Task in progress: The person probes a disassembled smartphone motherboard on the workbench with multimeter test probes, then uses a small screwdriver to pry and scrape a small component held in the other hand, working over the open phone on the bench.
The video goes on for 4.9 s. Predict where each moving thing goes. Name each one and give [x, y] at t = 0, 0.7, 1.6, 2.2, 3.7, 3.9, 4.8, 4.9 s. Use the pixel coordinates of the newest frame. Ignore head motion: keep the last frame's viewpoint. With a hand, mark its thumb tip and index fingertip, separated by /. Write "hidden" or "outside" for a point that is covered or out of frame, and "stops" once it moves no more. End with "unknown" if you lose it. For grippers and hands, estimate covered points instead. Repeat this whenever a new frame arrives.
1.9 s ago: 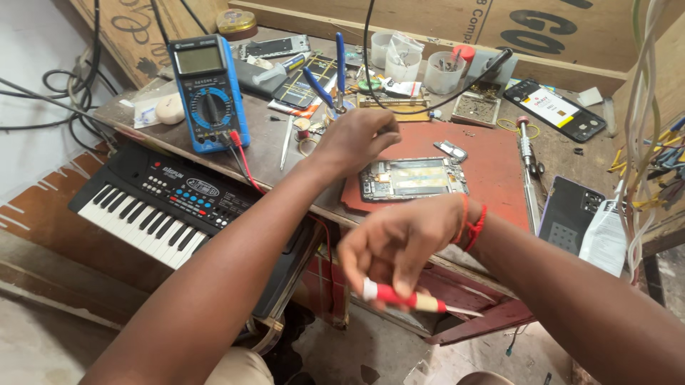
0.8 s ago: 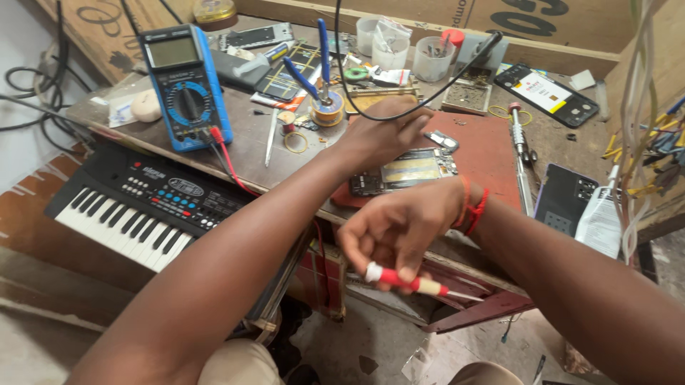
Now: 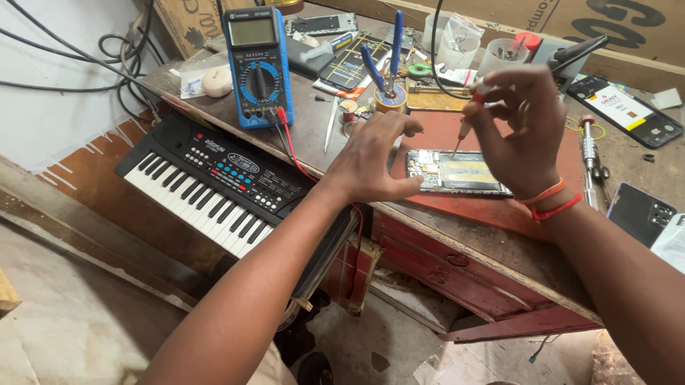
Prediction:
small red and cream screwdriver: [467, 124] [496, 97] [458, 108] [444, 113] [482, 158] [479, 163] [506, 145] [502, 149]
left hand: [418, 180]/[416, 129] [481, 179]/[455, 112] [404, 143]/[410, 145] [392, 146]/[397, 147] [407, 167]/[402, 168] [411, 171]/[406, 173] [447, 242]/[423, 203] [446, 242]/[423, 202]
right hand: [469, 106]/[493, 90] [490, 99]/[488, 86] [464, 90]/[491, 71] [451, 90]/[480, 74] [486, 115]/[502, 107] [485, 124]/[500, 110] [509, 110]/[542, 97] [503, 116]/[530, 99]

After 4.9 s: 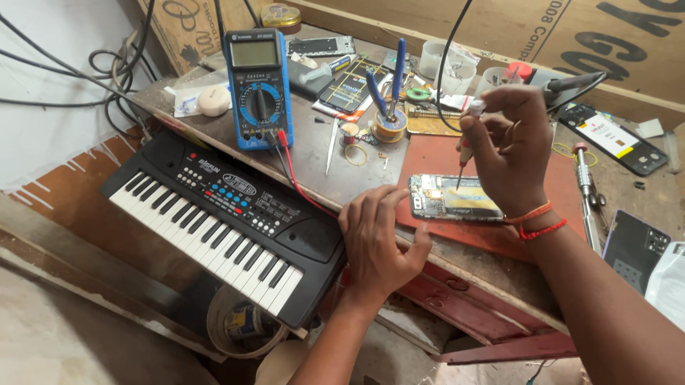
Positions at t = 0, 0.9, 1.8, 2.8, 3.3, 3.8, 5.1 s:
small red and cream screwdriver: [468, 147] [464, 154] [487, 151] [460, 169] [460, 165] [460, 165] [470, 149]
left hand: [422, 227]/[403, 191] [420, 246]/[410, 223] [428, 244]/[417, 225] [427, 249]/[420, 232] [428, 247]/[421, 231] [430, 244]/[422, 227] [429, 235]/[423, 219]
right hand: [468, 119]/[489, 105] [453, 144]/[476, 124] [482, 147]/[518, 129] [460, 164]/[492, 137] [460, 160]/[493, 133] [462, 162]/[497, 136] [472, 135]/[509, 112]

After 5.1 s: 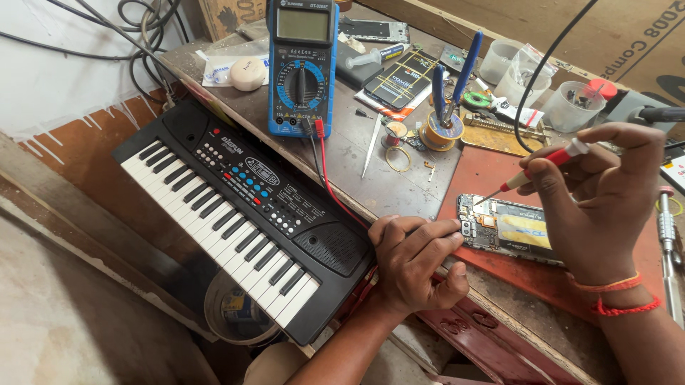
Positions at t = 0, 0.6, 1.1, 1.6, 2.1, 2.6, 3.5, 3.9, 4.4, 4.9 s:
small red and cream screwdriver: [529, 174] [522, 173] [541, 179] [540, 194] [538, 193] [529, 184] [505, 180] [497, 182] stops
left hand: [463, 262]/[457, 242] [463, 261]/[456, 240] [462, 259]/[453, 241] [460, 256]/[452, 238] [458, 252]/[452, 239] stops
right hand: [534, 159]/[588, 139] [525, 161]/[577, 135] [545, 155]/[595, 136] [542, 168]/[574, 141] [543, 165]/[575, 144] [535, 158]/[569, 135] [500, 165]/[518, 133] [491, 177]/[504, 140] stops

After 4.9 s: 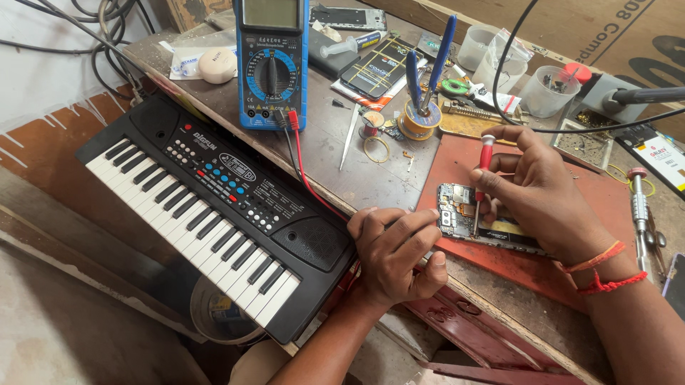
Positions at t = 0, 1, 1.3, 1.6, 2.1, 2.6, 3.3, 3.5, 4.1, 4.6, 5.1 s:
small red and cream screwdriver: [482, 181] [485, 176] [483, 176] [482, 179] [481, 177] [479, 174] [486, 167] [494, 185] [502, 195] stops
left hand: [441, 251]/[436, 236] [442, 248]/[435, 235] [441, 250]/[435, 234] [440, 249]/[435, 234] [440, 247]/[434, 234] [440, 246]/[436, 231] [439, 244]/[434, 230] [438, 243]/[433, 229] [438, 240]/[431, 224] stops
right hand: [477, 174]/[483, 138] [478, 171]/[488, 132] [475, 172]/[488, 134] [476, 173]/[486, 137] [475, 173]/[485, 137] [473, 171]/[484, 130] [477, 167]/[485, 121] [483, 181]/[474, 137] [470, 216]/[456, 180] [470, 219]/[452, 178] [468, 222]/[454, 174]

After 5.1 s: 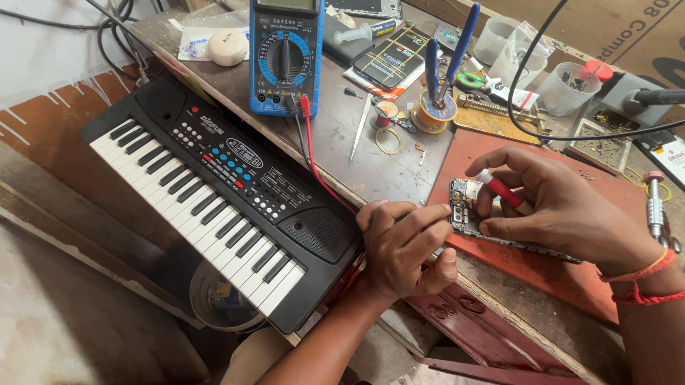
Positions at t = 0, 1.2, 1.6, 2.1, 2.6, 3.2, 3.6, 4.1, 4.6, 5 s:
small red and cream screwdriver: [519, 202] [526, 170] [521, 172] [521, 174] [521, 181] [520, 177] stops
right hand: [484, 231]/[471, 180] [525, 157]/[547, 126] [519, 160]/[540, 128] [519, 160]/[544, 127] [522, 157]/[538, 130] [516, 160]/[536, 130] [514, 162]/[539, 131] [519, 157]/[546, 126] stops

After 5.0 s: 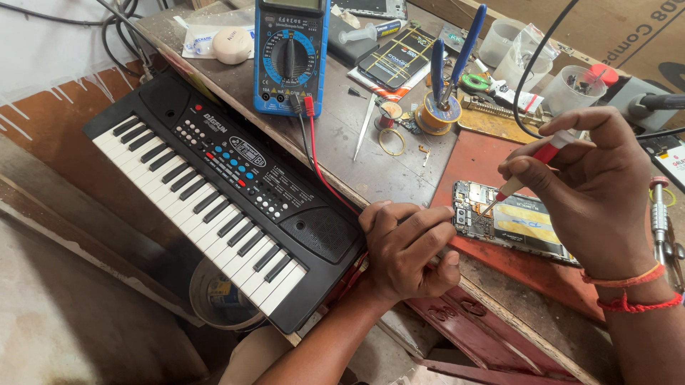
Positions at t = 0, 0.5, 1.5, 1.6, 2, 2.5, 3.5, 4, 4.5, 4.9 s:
small red and cream screwdriver: [521, 176] [518, 178] [516, 177] [516, 177] [516, 177] [522, 173] [519, 177] [514, 176] [531, 183] [515, 203]
right hand: [521, 159]/[547, 129] [520, 155]/[543, 130] [527, 153]/[537, 136] [528, 154]/[538, 137] [532, 154]/[539, 140] [532, 147]/[542, 133] [535, 153]/[545, 146] [534, 151]/[536, 145] [503, 192]/[495, 179] [478, 218]/[474, 199]

